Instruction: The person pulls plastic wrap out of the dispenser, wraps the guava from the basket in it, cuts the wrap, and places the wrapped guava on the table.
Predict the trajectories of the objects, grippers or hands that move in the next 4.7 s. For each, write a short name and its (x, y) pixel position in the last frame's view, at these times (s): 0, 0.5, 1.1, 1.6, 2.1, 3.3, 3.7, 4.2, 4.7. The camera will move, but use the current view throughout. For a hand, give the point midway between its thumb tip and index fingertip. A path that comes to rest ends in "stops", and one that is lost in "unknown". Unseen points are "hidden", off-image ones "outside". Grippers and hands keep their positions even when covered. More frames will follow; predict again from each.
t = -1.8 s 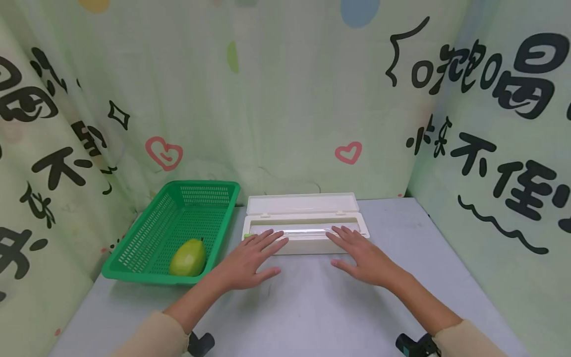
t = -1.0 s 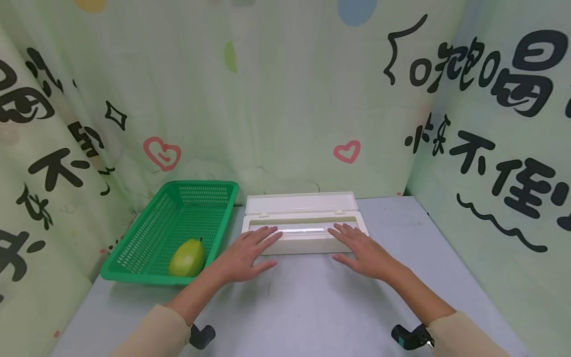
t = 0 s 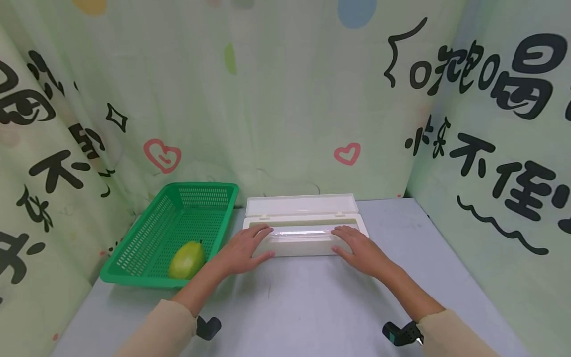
left hand: (281, 239) (280, 238) (278, 237) (276, 233) (273, 230) (271, 231) (270, 229) stops
right hand: (339, 239) (342, 235) (344, 233) (346, 229) (346, 227) (350, 220) stops

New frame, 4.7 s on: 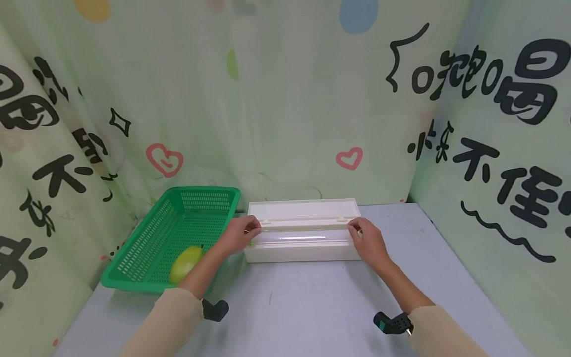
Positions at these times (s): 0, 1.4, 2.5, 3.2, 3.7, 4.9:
right hand: (355, 226) (358, 230) (359, 228) (361, 237) (352, 244) (359, 229)

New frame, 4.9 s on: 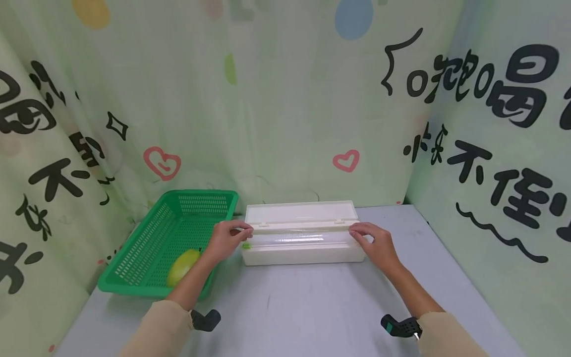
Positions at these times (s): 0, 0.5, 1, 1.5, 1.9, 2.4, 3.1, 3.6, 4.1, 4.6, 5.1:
left hand: (260, 230) (259, 228) (259, 225) (258, 226) (257, 225) (257, 223) (256, 221) stops
right hand: (356, 231) (357, 226) (357, 222) (358, 221) (359, 221) (360, 222) (362, 220) stops

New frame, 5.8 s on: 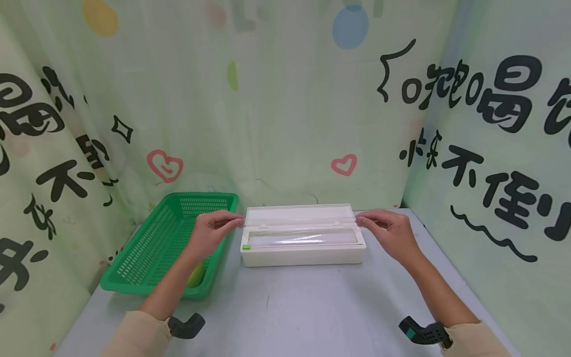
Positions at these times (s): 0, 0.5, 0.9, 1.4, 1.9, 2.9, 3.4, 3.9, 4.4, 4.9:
left hand: (250, 220) (251, 221) (250, 223) (249, 223) (245, 220) (237, 223) (232, 223) (227, 219) (223, 220) (228, 218)
right hand: (364, 218) (367, 219) (368, 219) (370, 220) (371, 219) (377, 222) (381, 222) (385, 221) (390, 219) (385, 220)

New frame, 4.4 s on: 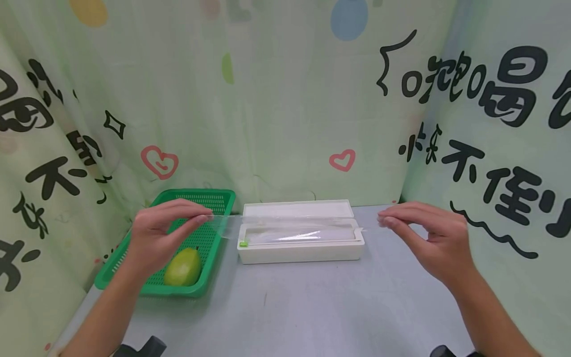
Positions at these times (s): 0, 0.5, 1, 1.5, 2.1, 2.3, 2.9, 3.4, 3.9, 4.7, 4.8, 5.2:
clear plastic wrap: (298, 228) (298, 227) (299, 231) (300, 247) (300, 262) (300, 267) (299, 280) (302, 285) stops
left hand: (217, 218) (222, 216) (228, 221) (243, 237) (248, 249) (250, 256) (250, 278) (253, 285) (255, 284) (238, 266) (233, 264) (217, 258)
right hand: (389, 217) (384, 218) (379, 220) (372, 230) (363, 249) (361, 253) (359, 275) (359, 289) (357, 288) (350, 273) (347, 272) (338, 269)

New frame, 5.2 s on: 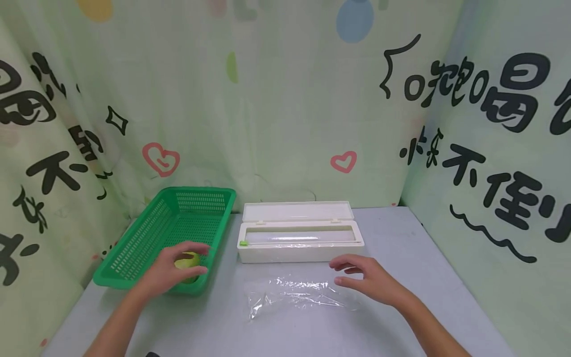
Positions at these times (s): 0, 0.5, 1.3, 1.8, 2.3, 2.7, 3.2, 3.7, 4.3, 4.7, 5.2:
green guava: (184, 265) (184, 265) (185, 263) (185, 264) (186, 263) (185, 264) (182, 258) (181, 256) (182, 253) (184, 251) (192, 249)
left hand: (217, 257) (206, 250) (203, 256) (201, 258) (202, 259) (202, 259) (197, 252) (196, 250) (197, 246) (200, 243) (205, 241)
right hand: (338, 270) (336, 266) (352, 254) (369, 237) (361, 233) stops

